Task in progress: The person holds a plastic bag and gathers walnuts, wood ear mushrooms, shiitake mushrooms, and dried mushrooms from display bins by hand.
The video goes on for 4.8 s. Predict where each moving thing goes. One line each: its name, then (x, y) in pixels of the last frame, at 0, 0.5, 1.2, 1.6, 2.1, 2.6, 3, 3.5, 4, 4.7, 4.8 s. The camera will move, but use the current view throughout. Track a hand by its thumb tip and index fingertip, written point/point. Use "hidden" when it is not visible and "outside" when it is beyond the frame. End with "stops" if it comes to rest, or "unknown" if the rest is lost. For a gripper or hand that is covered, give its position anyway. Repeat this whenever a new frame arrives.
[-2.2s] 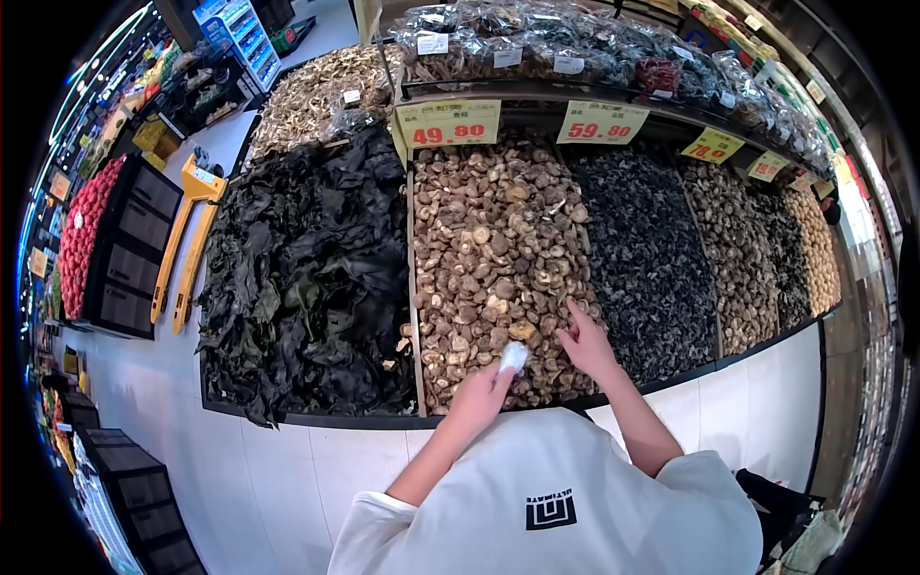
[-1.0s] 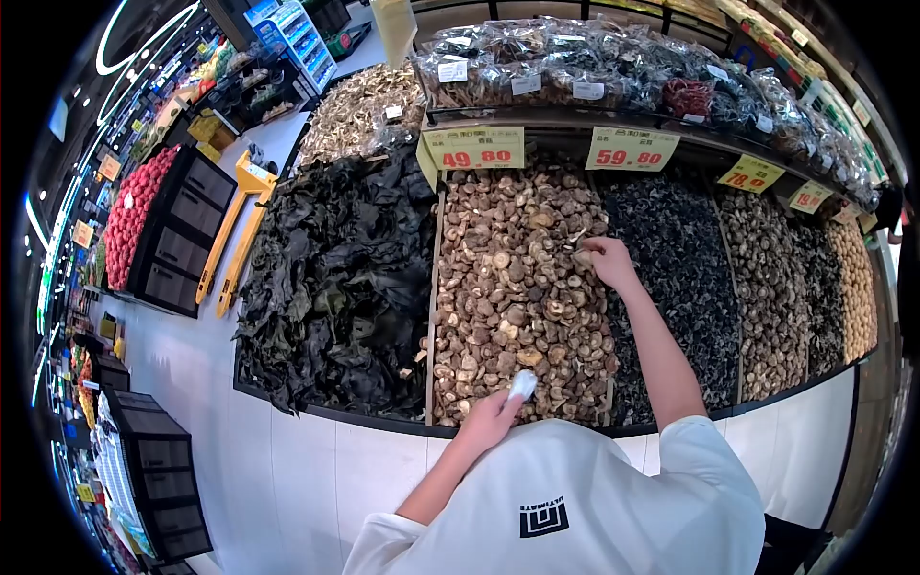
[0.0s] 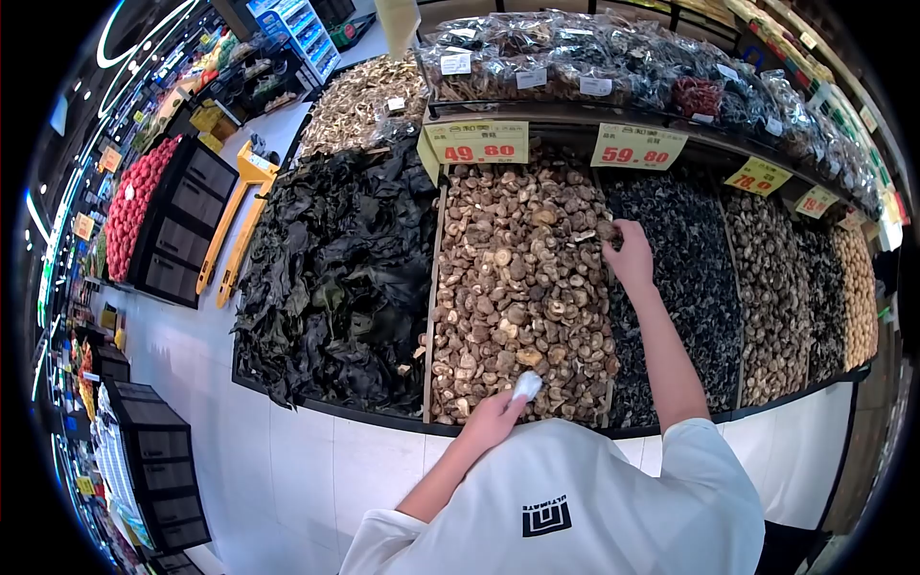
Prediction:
right hand: (608, 242)/(617, 224) (622, 252)/(628, 237) (613, 234)/(606, 224) (612, 236)/(608, 224) (607, 231)/(609, 216) (610, 223)/(608, 210) (612, 225)/(609, 212) (606, 205)/(605, 189) (609, 232)/(606, 215) (558, 315)/(558, 297) (547, 370)/(545, 348)

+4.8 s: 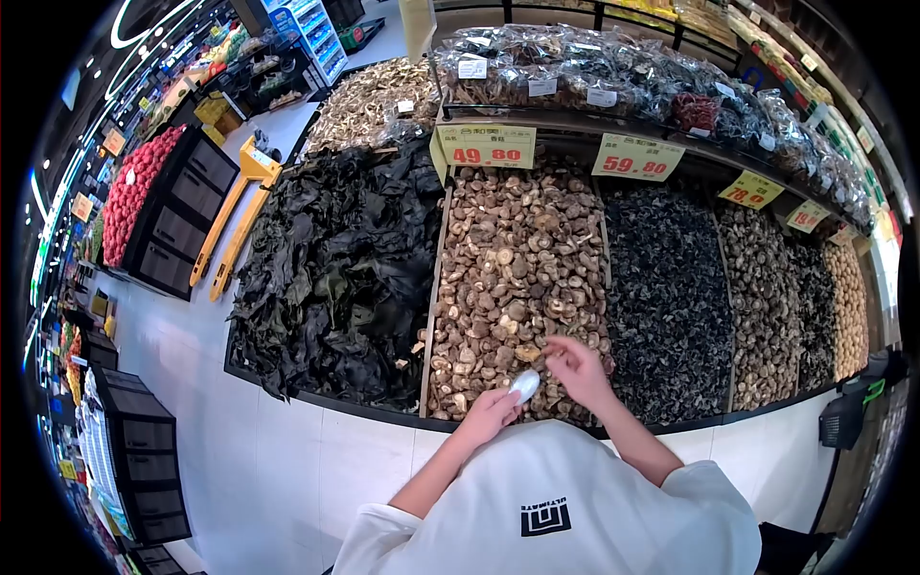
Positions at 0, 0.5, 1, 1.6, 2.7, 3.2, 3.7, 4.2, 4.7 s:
folded white plastic bag: (525, 385) (516, 416) (501, 419) (495, 419) (495, 378) (491, 381) (490, 383) (510, 400) (509, 402)
left hand: (519, 393)/(520, 411) (525, 420)/(523, 414) (496, 425)/(495, 437) (489, 425)/(489, 425) (488, 385)/(492, 388) (485, 387)/(488, 392) (485, 390)/(488, 398) (500, 396)/(502, 412) (516, 404)/(517, 404)
right hand: (548, 362)/(546, 341) (521, 398)/(527, 399) (499, 364)/(501, 350) (458, 364)/(461, 356) (555, 337)/(578, 315) (542, 328)/(559, 304) (534, 311)/(553, 288) (514, 396)/(520, 368) (515, 383)/(519, 389)

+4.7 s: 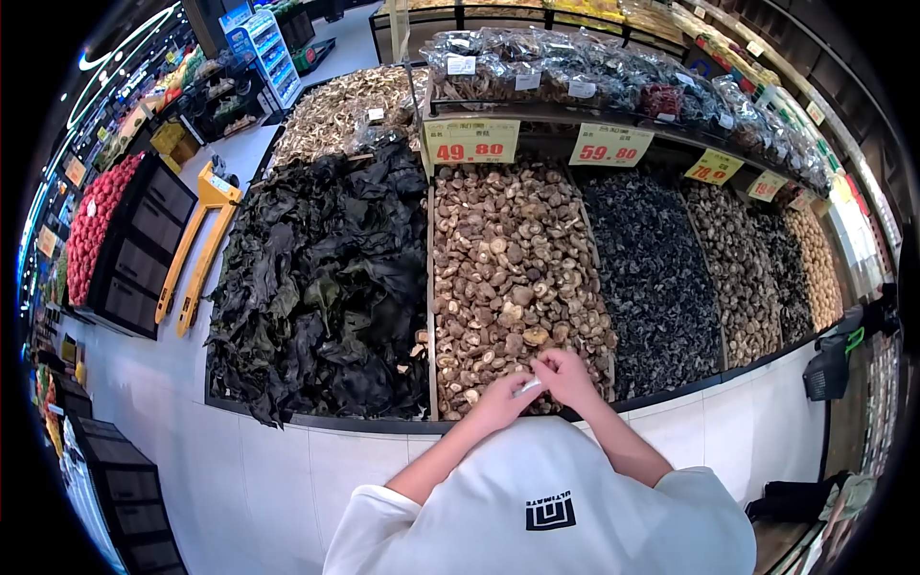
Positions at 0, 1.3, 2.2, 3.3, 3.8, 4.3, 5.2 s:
folded white plastic bag: (530, 384) (504, 503) (251, 447) (169, 358) (174, 306) (184, 215) (261, 106)
left hand: (541, 382)/(539, 384) (499, 500)/(509, 514) (247, 450)/(259, 455) (166, 359)/(169, 365) (169, 307)/(173, 311) (183, 215)/(181, 222) (256, 104)/(258, 108)
right hand: (533, 364)/(537, 370) (507, 497)/(503, 493) (245, 440)/(258, 446) (191, 371)/(194, 346) (177, 317)/(189, 322) (180, 196)/(188, 192) (264, 105)/(265, 110)

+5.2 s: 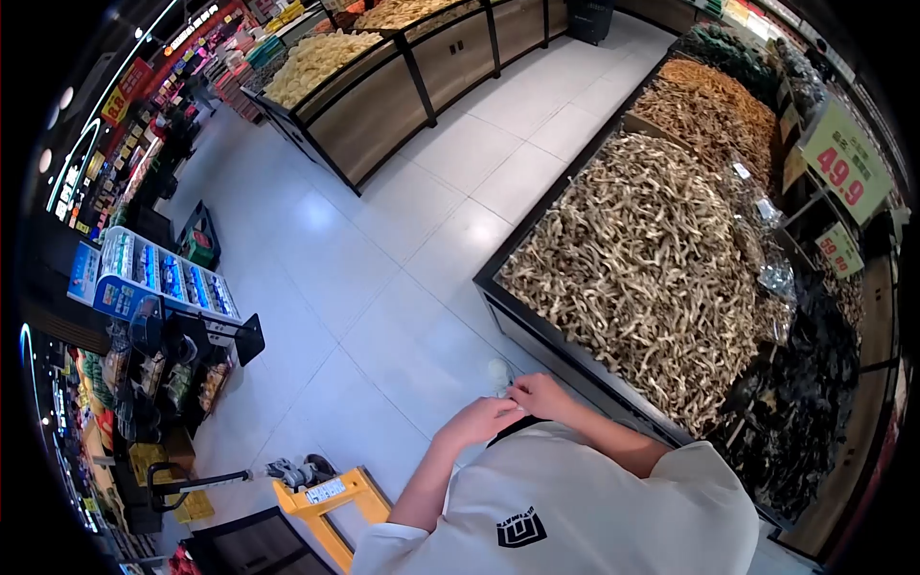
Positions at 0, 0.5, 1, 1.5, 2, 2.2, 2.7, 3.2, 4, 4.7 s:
folded white plastic bag: (512, 401) (389, 244) (428, 181) (510, 136) (580, 120) (600, 117) (611, 127) (631, 136) (633, 139) (627, 124)
left hand: (522, 412)/(518, 410) (387, 248)/(395, 260) (430, 183)/(440, 185) (503, 138)/(498, 145) (578, 115)/(571, 122) (597, 113)/(590, 117) (609, 122)/(602, 129) (629, 131)/(624, 139) (630, 133)/(627, 144) (624, 121)/(616, 125)
right hand: (508, 391)/(514, 396) (387, 236)/(386, 232) (438, 175)/(435, 193) (510, 131)/(503, 145) (616, 146)/(621, 154) (651, 142)/(663, 151) (685, 181)/(699, 199) (702, 191)/(712, 201) (702, 188)/(711, 198) (700, 175)/(712, 179)

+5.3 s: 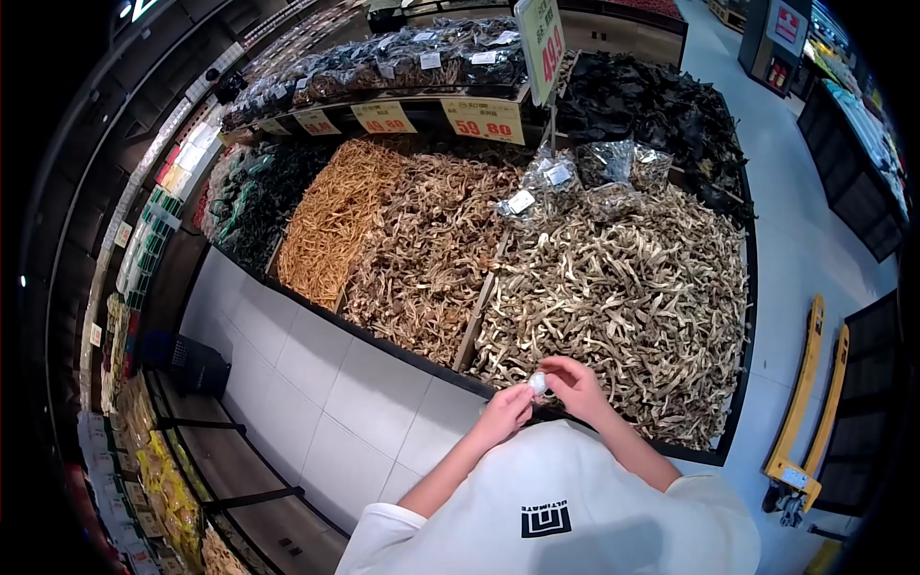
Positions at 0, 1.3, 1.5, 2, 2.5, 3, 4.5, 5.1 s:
folded white plastic bag: (538, 384) (381, 357) (374, 366) (369, 348) (348, 334) (345, 315) stops
left hand: (532, 389)/(538, 402) (380, 363)/(387, 363) (374, 370)/(379, 371) (369, 352)/(375, 353) (344, 338)/(352, 338) (341, 318)/(350, 318) (338, 314)/(346, 314) (336, 315)/(342, 317)
right hand: (545, 379)/(540, 366) (384, 304)/(391, 279) (392, 267)/(396, 248) (414, 269)/(415, 261) (368, 284)/(367, 269) (377, 291)/(379, 278) (392, 246)/(402, 228) (399, 236)/(414, 221)

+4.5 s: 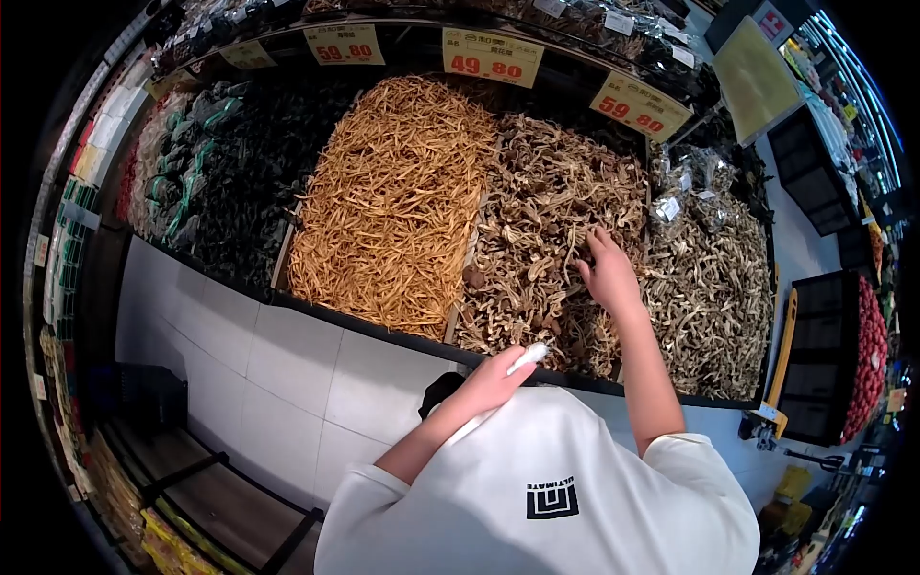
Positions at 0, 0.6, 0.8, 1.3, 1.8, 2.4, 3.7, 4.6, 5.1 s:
folded white plastic bag: (529, 358) (515, 356) (516, 358) (521, 363) (517, 360) (511, 352) (520, 327) (522, 335) (507, 355)
left hand: (534, 366)/(528, 360) (520, 365)/(513, 362) (522, 368)/(515, 367) (527, 371)/(523, 364) (523, 369)/(519, 363) (520, 361)/(514, 359) (527, 338)/(522, 335) (528, 343)/(522, 349) (513, 363)/(510, 366)
right hand: (583, 261)/(593, 236) (588, 247)/(598, 226) (576, 223)/(579, 200) (543, 209)/(546, 200) (539, 215)/(540, 207) (599, 189)/(605, 180) (632, 149)/(630, 149) (573, 314)/(577, 300) (542, 274)/(538, 264)

